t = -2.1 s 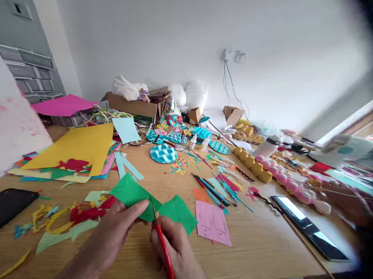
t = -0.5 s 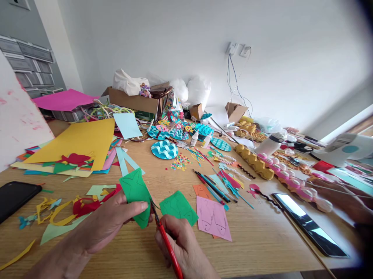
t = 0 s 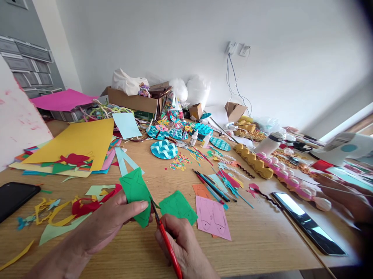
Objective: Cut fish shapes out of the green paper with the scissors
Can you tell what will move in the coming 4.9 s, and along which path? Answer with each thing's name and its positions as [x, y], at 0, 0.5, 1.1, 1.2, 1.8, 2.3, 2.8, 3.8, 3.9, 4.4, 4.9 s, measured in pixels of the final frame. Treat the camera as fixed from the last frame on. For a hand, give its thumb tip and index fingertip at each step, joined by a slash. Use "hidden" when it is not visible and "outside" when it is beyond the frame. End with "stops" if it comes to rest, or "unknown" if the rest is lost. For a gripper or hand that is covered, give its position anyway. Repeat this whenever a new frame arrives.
green paper fish cutout: [137, 196] [140, 195] [139, 195] [139, 196] [137, 198] [139, 198] [143, 198] [143, 200] [143, 201] [143, 203] [144, 206]
left hand: [151, 202]/[156, 205] [156, 198]/[155, 202] [158, 200]/[153, 200] [156, 200]/[156, 200] [152, 200]/[154, 204] [157, 197]/[152, 201] [161, 197]/[155, 200] [157, 199]/[155, 203] [158, 198]/[157, 200] [157, 201]/[160, 200] [156, 205]/[159, 205]

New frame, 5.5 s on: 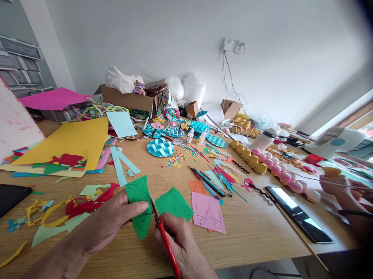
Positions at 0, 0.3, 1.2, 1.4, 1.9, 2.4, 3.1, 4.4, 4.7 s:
green paper fish cutout: [139, 204] [139, 204] [140, 207] [140, 207] [139, 208] [138, 211] [139, 213] stops
left hand: [153, 202]/[155, 203] [152, 203]/[154, 202] [149, 199]/[155, 199] [150, 201]/[152, 203] [150, 199]/[145, 206] [150, 203]/[149, 208] [150, 204]/[144, 210] [151, 199]/[156, 201] [151, 199]/[153, 204]

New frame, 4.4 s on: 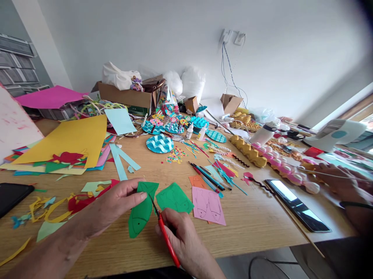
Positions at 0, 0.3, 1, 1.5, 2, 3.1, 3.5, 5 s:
red-handled scissors: [163, 228] [163, 228] [164, 230] [166, 233] [163, 236] [167, 240] [169, 241] [171, 259]
green paper fish cutout: [142, 209] [142, 209] [146, 209] [151, 209] [159, 204] [163, 206] [162, 208] [162, 222]
left hand: [151, 194]/[156, 196] [151, 194]/[153, 198] [156, 186]/[152, 186] [158, 186]/[154, 187] [155, 191]/[150, 197] [159, 192]/[154, 198] [157, 190]/[152, 197] [158, 198]/[153, 210]
right hand: [155, 223]/[166, 235] [156, 221]/[168, 236] [151, 219]/[157, 236] [151, 211]/[152, 233] [151, 216]/[151, 234] unknown

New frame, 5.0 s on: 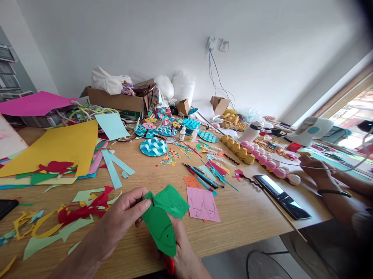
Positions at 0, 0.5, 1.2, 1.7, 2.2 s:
red-handled scissors: [169, 260] [170, 263] [161, 254] [160, 208] [194, 210]
green paper fish cutout: [159, 224] [159, 225] [148, 227] [141, 220] [178, 220]
thin green paper offcut: hidden hidden hidden [127, 225] [136, 215]
left hand: [153, 201]/[149, 213] [154, 201]/[148, 213] [142, 200]/[136, 214] [141, 203]/[132, 211] [129, 214]/[134, 212]
right hand: [154, 232]/[142, 218] [155, 232]/[137, 227] [141, 221]/[143, 243] [139, 226]/[153, 209] [180, 212]/[185, 209]

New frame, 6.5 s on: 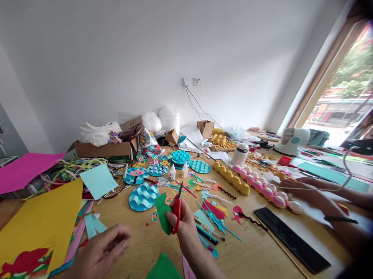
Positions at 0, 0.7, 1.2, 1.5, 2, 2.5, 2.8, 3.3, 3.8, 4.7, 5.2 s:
red-handled scissors: [177, 208] [159, 189] [174, 174] [154, 179] [157, 183] [153, 186] [142, 210] [142, 213] [144, 215] [146, 216] [149, 217]
green paper fish cutout: [163, 212] [139, 208] [152, 173] [127, 184] [120, 186] [108, 188] [99, 190] [106, 192] [107, 193] [111, 191] [113, 189]
left hand: [130, 236]/[129, 244] [144, 198]/[139, 208] [140, 191]/[136, 196] [141, 180]/[141, 181] [136, 182]/[133, 192] unknown
right hand: [166, 210]/[170, 209] [143, 198]/[154, 191] [165, 170]/[171, 170] [143, 177]/[149, 177] [145, 182]/[150, 183] [139, 186]/[145, 188] [129, 206]/[141, 216] [131, 207]/[140, 218] [132, 207]/[143, 221] [137, 209]/[148, 221] [138, 213]/[148, 226]

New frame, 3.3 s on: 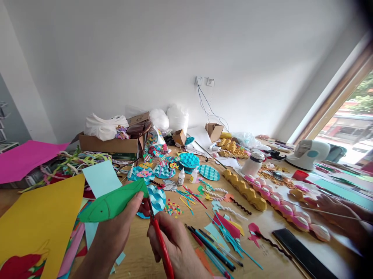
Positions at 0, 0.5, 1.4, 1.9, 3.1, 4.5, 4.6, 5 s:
red-handled scissors: [159, 235] [162, 239] [165, 239] [167, 240] [170, 244] [172, 251] stops
green paper fish cutout: [114, 201] [115, 202] [121, 200] [124, 199] [130, 201] [136, 203] [136, 204] [139, 202]
left hand: [142, 192]/[142, 198] [144, 196]/[145, 202] [147, 197]/[150, 205] [150, 197]/[151, 204] [157, 205]/[156, 211] [154, 209]/[158, 216] stops
right hand: [145, 225]/[155, 240] [147, 227]/[160, 245] [153, 229]/[167, 247] [153, 233]/[165, 251] [154, 233]/[170, 257] [157, 243]/[172, 261] [158, 243]/[171, 261] [159, 241]/[173, 260]

